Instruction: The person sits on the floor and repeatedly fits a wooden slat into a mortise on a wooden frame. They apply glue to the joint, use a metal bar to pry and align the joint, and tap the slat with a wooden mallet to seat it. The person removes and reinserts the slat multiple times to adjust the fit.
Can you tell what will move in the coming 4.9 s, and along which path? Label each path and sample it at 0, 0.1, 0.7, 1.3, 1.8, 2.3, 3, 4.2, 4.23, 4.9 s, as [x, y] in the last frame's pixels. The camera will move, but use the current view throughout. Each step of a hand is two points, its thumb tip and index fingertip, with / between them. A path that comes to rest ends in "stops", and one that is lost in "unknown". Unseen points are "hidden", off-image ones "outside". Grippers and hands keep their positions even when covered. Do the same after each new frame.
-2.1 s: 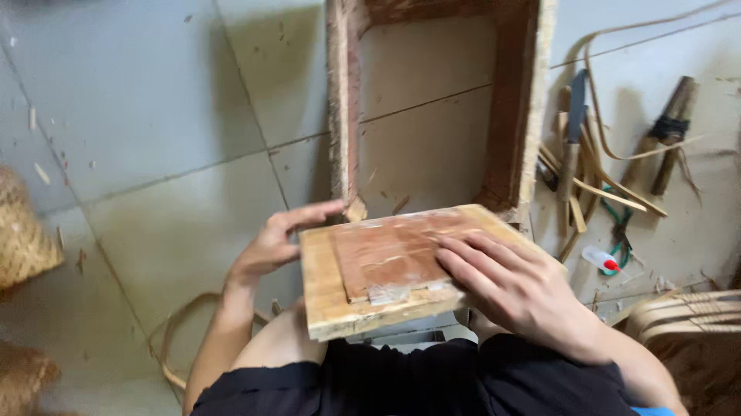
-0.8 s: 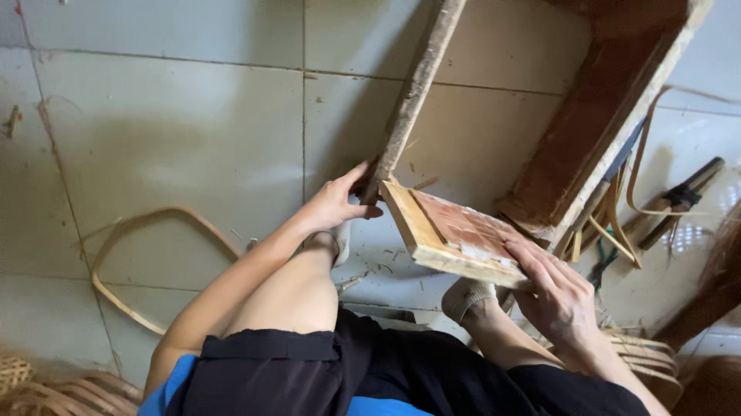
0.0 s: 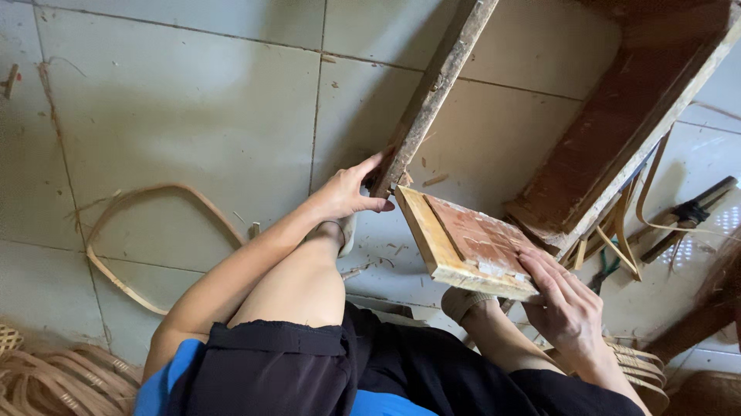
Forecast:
wooden board with reddish plywood face: [472, 245] [474, 247] [459, 230] [448, 224] [456, 223] [470, 220] [458, 210] [474, 218] stops
left hand: [389, 211]/[383, 151] [389, 211]/[383, 150] [389, 213]/[384, 150] [386, 216]/[374, 145] [433, 254]/[463, 169] [470, 287]/[515, 218] [382, 153]/[388, 138] [379, 203]/[377, 138] [379, 201]/[376, 137] [389, 198]/[379, 147]
right hand: [533, 283]/[528, 254] [529, 284]/[527, 255] [503, 272]/[505, 235] [497, 257]/[494, 227] [489, 254]/[488, 222] [485, 257]/[477, 219] [473, 230]/[470, 198] [474, 222]/[473, 201] stops

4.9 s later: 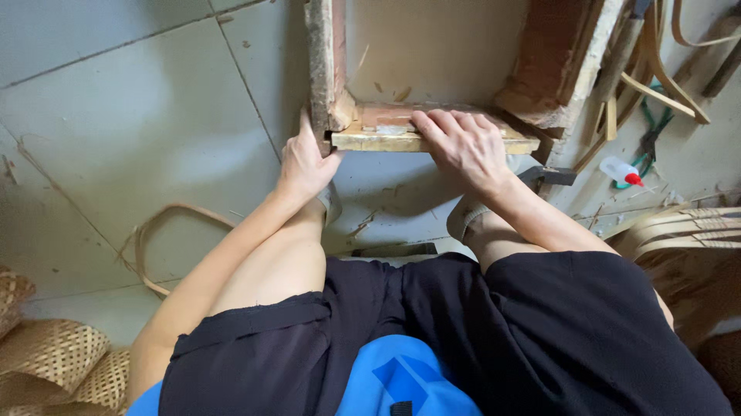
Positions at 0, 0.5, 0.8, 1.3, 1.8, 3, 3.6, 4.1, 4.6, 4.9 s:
wooden board with reddish plywood face: [428, 133] [429, 131] [431, 133] [427, 134] [423, 128] [432, 129] [424, 145] [445, 150] outside outside
left hand: [344, 145]/[308, 96] [344, 149]/[307, 95] [337, 152]/[301, 103] [341, 150]/[305, 92] [345, 155]/[308, 95] [320, 166]/[316, 159] [319, 179]/[318, 153] [290, 118]/[287, 112] [328, 166]/[334, 142] [339, 153]/[337, 135]
right hand: [430, 137]/[417, 113] [431, 137]/[417, 114] [437, 139]/[421, 118] [434, 145]/[415, 117] [436, 148]/[411, 107] [430, 136]/[417, 115] [428, 150]/[416, 128] [455, 162]/[436, 126] [577, 42]/outside [618, 42]/outside

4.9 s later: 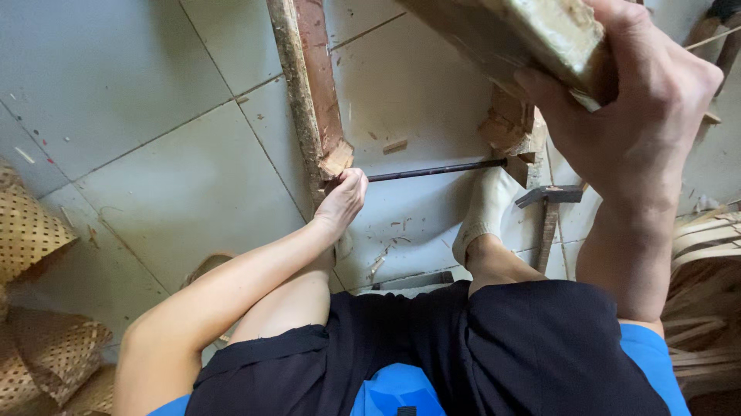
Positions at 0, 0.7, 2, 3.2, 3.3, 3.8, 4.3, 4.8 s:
wooden board with reddish plywood face: [521, 40] [674, 91] [579, 71] [580, 56] [600, 41] stops
left hand: [349, 190]/[345, 174] [316, 164]/[321, 148] [291, 191]/[284, 167] [290, 190]/[283, 166] [291, 191]/[285, 166] [290, 189]/[284, 165] [300, 188]/[293, 163] [319, 183]/[316, 155]
right hand: [548, 85]/[589, 28] [720, 77]/outside [586, 206]/[594, 199] [637, 97]/[629, 87] [643, 95]/[655, 77] [551, 158]/[561, 147] [559, 127]/[577, 122] [502, 219]/[513, 188]

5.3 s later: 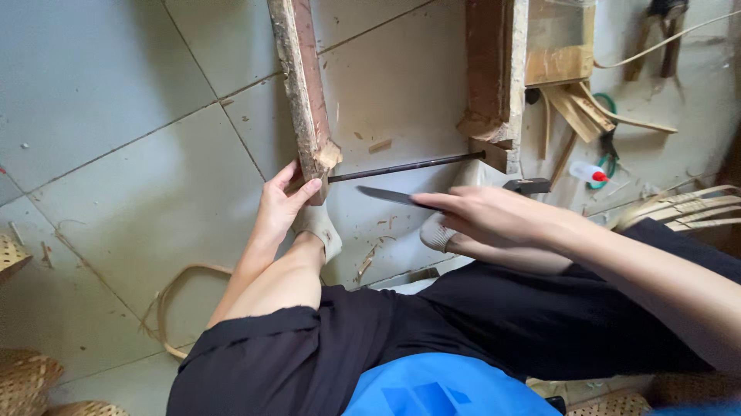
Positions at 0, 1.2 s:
knife with wooden handle: [411, 200] [380, 167]
right hand: [451, 234]/[423, 196] [399, 180]/[376, 168]

